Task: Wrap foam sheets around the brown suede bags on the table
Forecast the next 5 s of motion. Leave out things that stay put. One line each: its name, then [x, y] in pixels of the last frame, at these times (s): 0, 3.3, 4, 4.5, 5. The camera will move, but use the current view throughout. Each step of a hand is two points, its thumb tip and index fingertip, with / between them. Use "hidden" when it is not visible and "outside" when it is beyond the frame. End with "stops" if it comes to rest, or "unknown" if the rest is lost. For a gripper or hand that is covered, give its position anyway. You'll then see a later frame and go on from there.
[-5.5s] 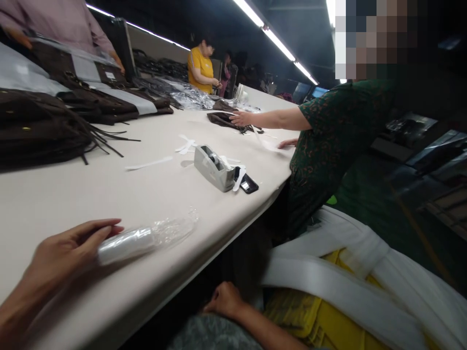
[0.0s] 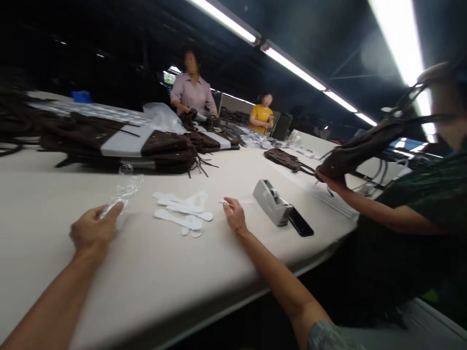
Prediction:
clear plastic film roll: [117, 209] [134, 216] stops
left hand: [117, 207]/[104, 209] outside outside unknown

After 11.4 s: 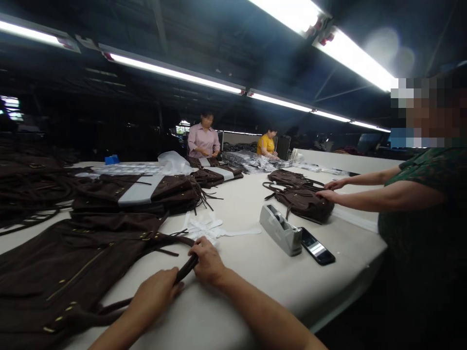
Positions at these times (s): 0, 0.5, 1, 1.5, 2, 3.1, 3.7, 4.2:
clear plastic film roll: [204, 238] [207, 237] [251, 214] [243, 221] stops
brown suede bag: [62, 277] [60, 272] outside [9, 298] outside [33, 290] [48, 290] [46, 286]
single white foam strip: hidden hidden hidden hidden hidden [212, 237] [196, 254] [195, 277]
right hand: [196, 262]/[187, 255] [204, 243]/[206, 228] [248, 215]/[253, 206] [227, 221]/[224, 212] [193, 244]/[192, 245] [208, 252]/[207, 256] [199, 256]/[200, 262] [189, 267]/[192, 272]

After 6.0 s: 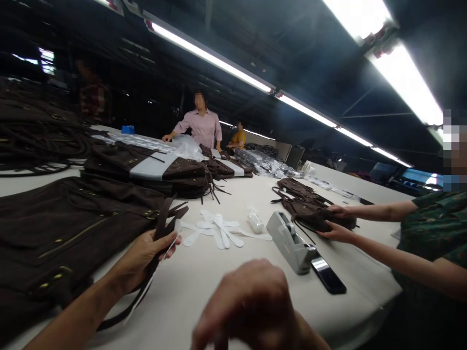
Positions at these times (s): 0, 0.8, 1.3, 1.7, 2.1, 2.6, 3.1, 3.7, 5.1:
brown suede bag: [62, 233] [5, 244] outside [38, 240] [42, 240] [46, 238] [25, 243] [30, 245] [27, 242]
single white foam strip: [155, 272] [148, 289] [142, 297] [149, 292] [148, 293] [156, 295] [180, 268] hidden [197, 246]
left hand: [183, 231]/[180, 237] [196, 244]/[187, 251] [197, 249]/[186, 255] [198, 250]/[188, 256] [199, 252]/[187, 256] [198, 248]/[190, 246] [197, 247]/[193, 256] [194, 257]/[198, 256] [190, 249]/[189, 248]

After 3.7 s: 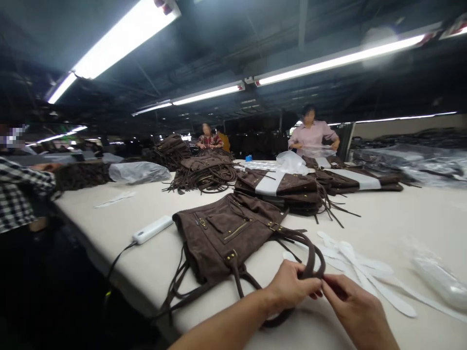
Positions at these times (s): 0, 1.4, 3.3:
single white foam strip: hidden [324, 274] [286, 254]
left hand: [323, 286]/[327, 287] [316, 273]/[314, 271] [319, 268]/[326, 291]
right hand: [321, 281]/[320, 281] [345, 266]/[341, 270] [310, 282]/[313, 302]

